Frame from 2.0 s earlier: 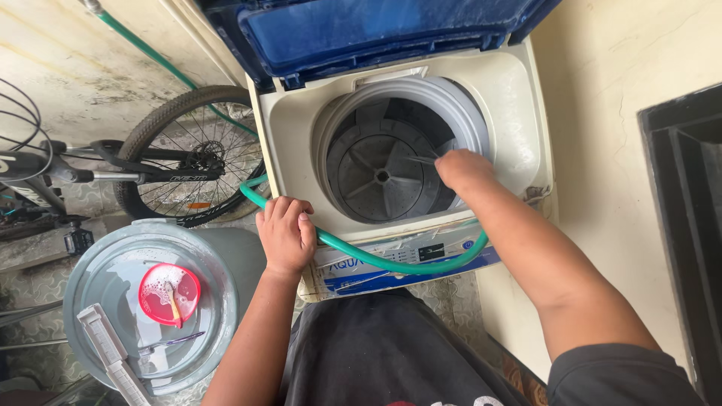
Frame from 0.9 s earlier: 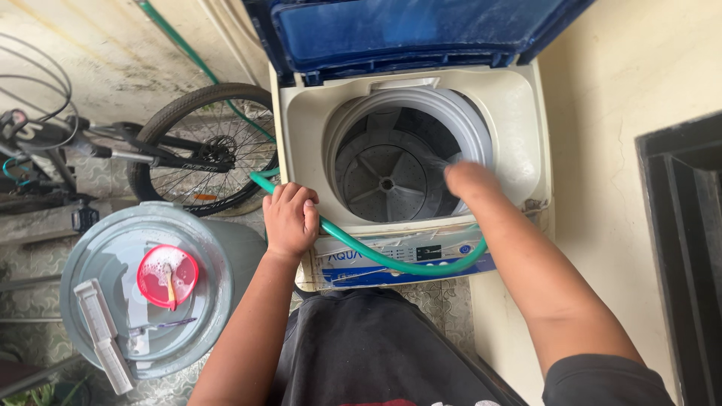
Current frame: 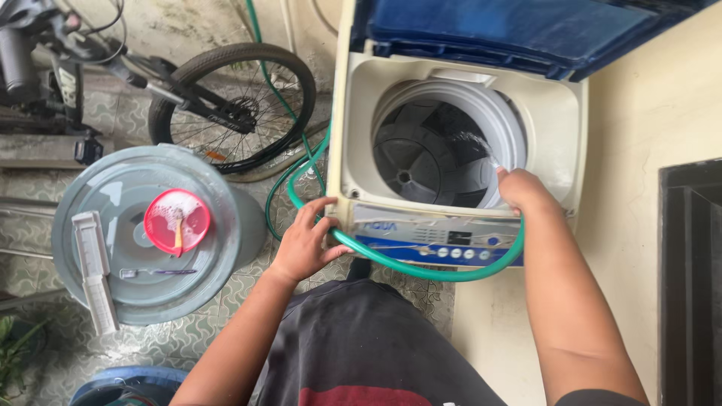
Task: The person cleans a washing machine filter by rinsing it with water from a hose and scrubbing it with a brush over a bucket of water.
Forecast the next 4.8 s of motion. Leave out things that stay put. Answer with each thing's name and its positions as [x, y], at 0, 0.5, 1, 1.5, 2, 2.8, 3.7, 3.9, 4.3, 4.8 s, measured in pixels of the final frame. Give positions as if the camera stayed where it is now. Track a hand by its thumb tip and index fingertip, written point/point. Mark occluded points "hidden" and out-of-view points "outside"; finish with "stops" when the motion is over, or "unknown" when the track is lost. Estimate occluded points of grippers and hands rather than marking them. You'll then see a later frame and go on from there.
green garden hose: [361, 250] [312, 243] [296, 248] [351, 264] [374, 252] [398, 246] [402, 254] [399, 254] [384, 249] [372, 254]
left hand: [350, 250]/[335, 222] [296, 256]/[297, 238] [280, 261]/[287, 242] [324, 277]/[329, 257] [359, 257]/[366, 237] [386, 246]/[396, 227] [391, 252]/[401, 233] [386, 251]/[397, 233] [370, 250]/[380, 231] [350, 256]/[361, 237]
right hand: [502, 170]/[509, 196] [450, 170]/[446, 165] [461, 144]/[442, 150] [522, 125]/[498, 138] [456, 163]/[460, 169] [538, 166]/[534, 169] [552, 187]/[545, 186] [543, 180]/[540, 185] [506, 156]/[505, 158] [484, 158]/[485, 159]

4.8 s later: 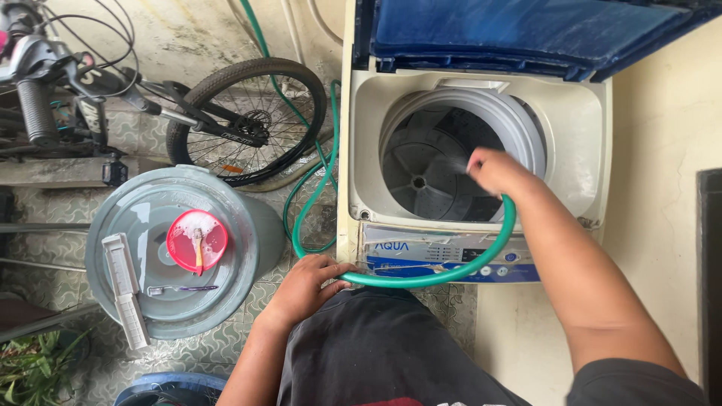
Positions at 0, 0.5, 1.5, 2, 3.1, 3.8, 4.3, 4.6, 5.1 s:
green garden hose: [367, 280] [367, 278] [360, 250] [344, 195] [405, 177] [347, 170] [346, 119] stops
left hand: [344, 287]/[353, 267] [346, 286]/[354, 266] [332, 265]/[340, 243] [416, 210]/[424, 186] [382, 168]/[399, 151] [339, 191]/[340, 151] [259, 279]/[259, 275] [214, 322]/[211, 312] [168, 326]/[158, 323]
right hand: [471, 170]/[472, 170] [481, 173]/[483, 175] [470, 165]/[478, 164] [423, 209]/[426, 189] [469, 196]/[479, 185] [407, 197]/[409, 190] [300, 283]/[296, 277] [296, 318]/[303, 311] [237, 341]/[247, 329]

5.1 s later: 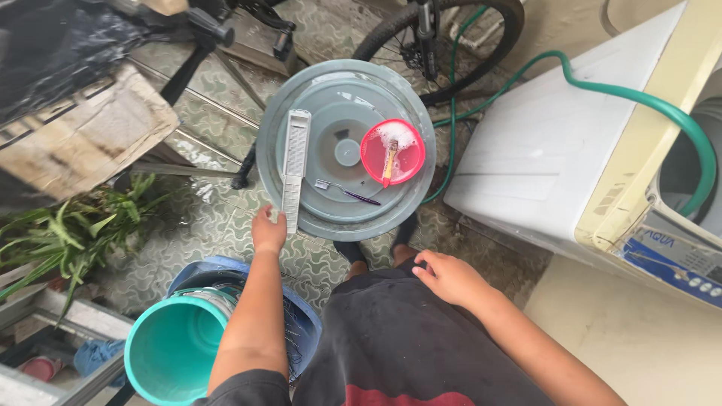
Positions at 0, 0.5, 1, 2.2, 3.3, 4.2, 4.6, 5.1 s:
white plastic lint filter: [293, 173] [276, 173] [266, 180] [369, 141] [378, 131] [236, 182] [239, 204] [219, 214]
yellow paintbrush with red tip: [389, 164] [389, 164] [389, 164] [389, 164] [389, 164] [390, 156] [413, 161] [408, 164]
left hand: [284, 212]/[270, 204] [279, 190]/[258, 182] [271, 190]/[263, 179] [335, 155]/[338, 144] [349, 180]/[343, 167] [263, 204]/[254, 183] [267, 216]/[261, 194] [248, 240]/[260, 192]
right hand: [416, 272]/[418, 263] [394, 265]/[399, 256] [375, 254]/[380, 246] [478, 84]/[473, 82] outside [392, 179]/[389, 168] [412, 167]/[415, 162] [409, 159]/[414, 153]

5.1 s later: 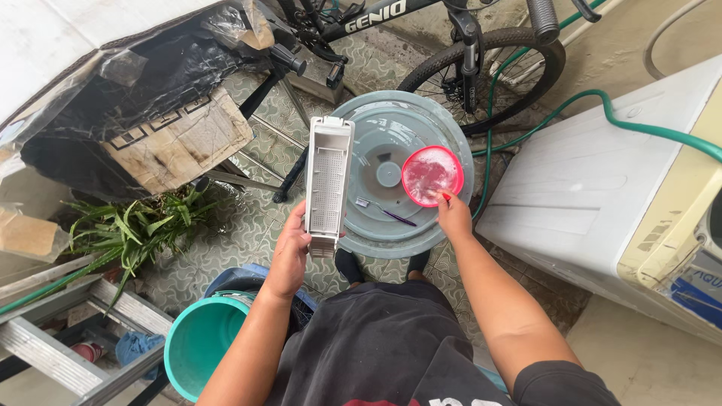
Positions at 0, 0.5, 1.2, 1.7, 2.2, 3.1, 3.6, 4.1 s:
white plastic lint filter: [328, 192] [361, 197] [321, 182] [303, 184] [329, 192] [332, 184] [332, 181] [335, 174]
yellow paintbrush with red tip: [440, 194] [448, 193] [451, 179] [460, 169] [394, 248] [401, 230] [395, 225] [394, 241]
left hand: [308, 237]/[319, 197] [344, 248]/[347, 200] [318, 221]/[318, 179] [314, 222]/[322, 181] [328, 219]/[355, 186] [329, 212]/[356, 182] [328, 205]/[350, 178] [328, 205]/[354, 181]
right hand: [440, 191]/[444, 186] [445, 193]/[443, 188] [450, 181]/[449, 175] [471, 166]/[466, 160] [405, 227]/[406, 215] [370, 221]/[366, 207] [362, 216]/[364, 211] [356, 223]/[360, 214]

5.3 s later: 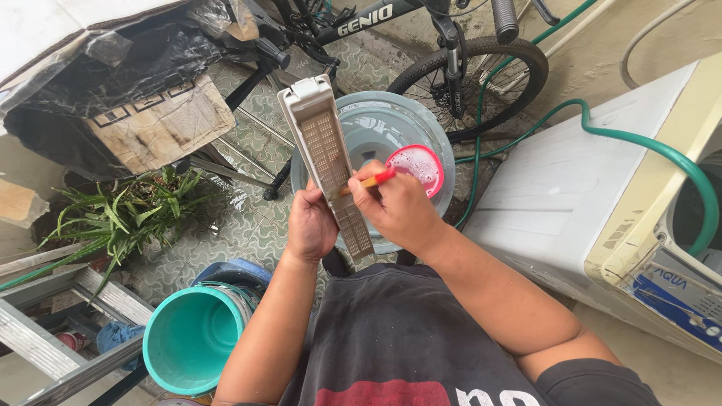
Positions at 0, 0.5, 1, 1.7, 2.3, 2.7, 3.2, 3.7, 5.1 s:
white plastic lint filter: [329, 175] [341, 176] [342, 176] [338, 163] [339, 164] [334, 160] [337, 160] stops
yellow paintbrush with red tip: [368, 183] [370, 192] [367, 179] [373, 178] [372, 161] [376, 161] [355, 169] [367, 167] [367, 169]
left hand: [315, 188]/[337, 164] [324, 189]/[343, 159] [326, 185]/[344, 157] [320, 176]/[340, 148] [320, 175]/[337, 141] [315, 172]/[331, 141] [319, 170]/[335, 139] stops
right hand: [350, 182]/[356, 180] [356, 186]/[363, 185] [354, 177]/[363, 180] [362, 179]/[362, 176] [347, 169]/[350, 170] [355, 158]/[356, 161] [338, 175]/[344, 173] [349, 171]/[353, 171] [348, 175]/[355, 171]

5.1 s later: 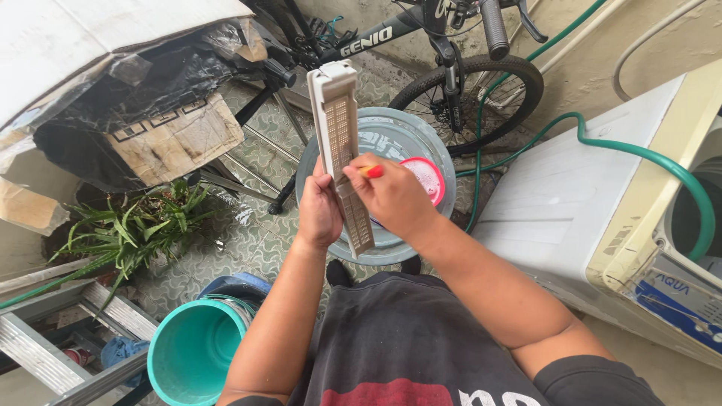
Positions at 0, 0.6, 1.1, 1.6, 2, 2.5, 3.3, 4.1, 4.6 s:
white plastic lint filter: [341, 166] [342, 165] [341, 166] [347, 161] [353, 162] [351, 163] [357, 161] [352, 163] [344, 159]
yellow paintbrush with red tip: [364, 171] [366, 185] [379, 174] [398, 167] [407, 154] [398, 158] [392, 169] [408, 161] [393, 170]
left hand: [324, 175]/[337, 143] [328, 175]/[342, 142] [326, 174]/[338, 141] [329, 171]/[342, 140] [336, 173]/[350, 141] [335, 173]/[350, 140] [336, 171]/[352, 139] [334, 173]/[353, 143] [326, 167]/[354, 148]
right hand: [345, 177]/[352, 173] [346, 180]/[352, 176] [355, 174]/[359, 169] [377, 165]/[377, 166] [383, 155]/[380, 161] [363, 170]/[364, 174] [371, 167]/[372, 168] [380, 164]/[374, 169] [376, 167]/[368, 168]

